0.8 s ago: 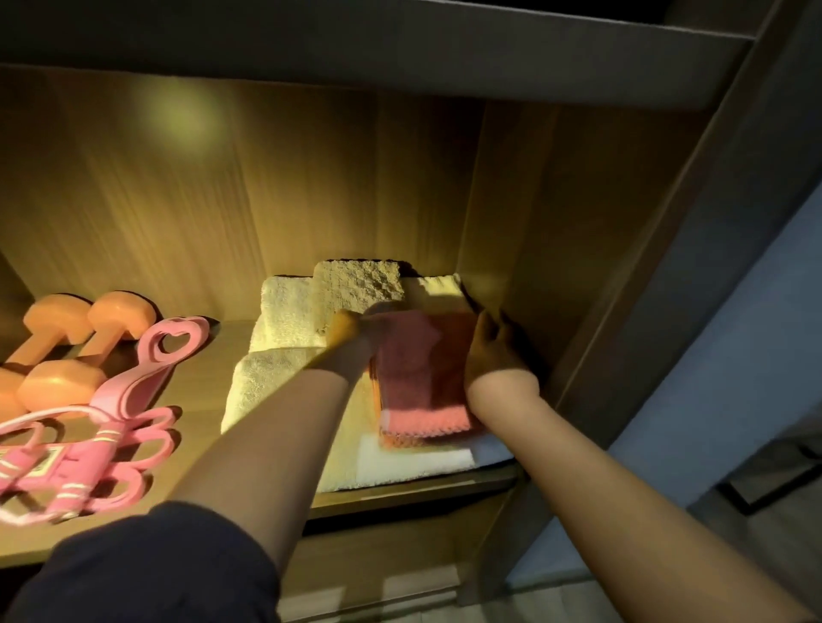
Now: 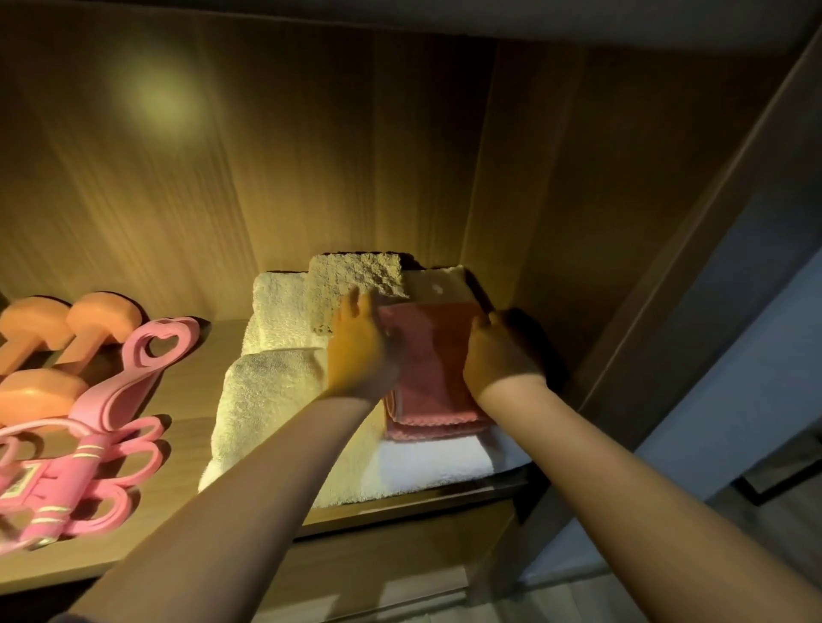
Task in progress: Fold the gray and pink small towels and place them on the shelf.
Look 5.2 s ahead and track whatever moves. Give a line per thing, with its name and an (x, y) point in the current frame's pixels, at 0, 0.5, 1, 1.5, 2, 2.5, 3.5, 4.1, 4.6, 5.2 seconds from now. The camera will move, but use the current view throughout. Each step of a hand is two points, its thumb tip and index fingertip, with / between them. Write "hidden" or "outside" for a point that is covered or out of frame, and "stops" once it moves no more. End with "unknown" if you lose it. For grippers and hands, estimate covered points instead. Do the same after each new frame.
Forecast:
gray textured small towel: (357, 286) (356, 286) (337, 266) (293, 279) (308, 380) (325, 381) (315, 380) stops
left hand: (395, 323)/(380, 288) (328, 281)/(304, 275) (316, 260)/(322, 264) (257, 273)/(274, 266) (270, 355)/(265, 361) (304, 364)/(277, 302) (366, 507)/(354, 391) (379, 436)/(354, 372) (377, 370)/(364, 326) (260, 388)/(246, 342)
right hand: (479, 337)/(483, 315) (403, 300)/(418, 281) (374, 279)/(390, 278) (338, 270)/(341, 267) (352, 361)/(353, 320) (367, 347)/(370, 318) (420, 501)/(418, 384) (395, 439)/(413, 381) (396, 350)/(394, 315) (305, 356)/(300, 313)

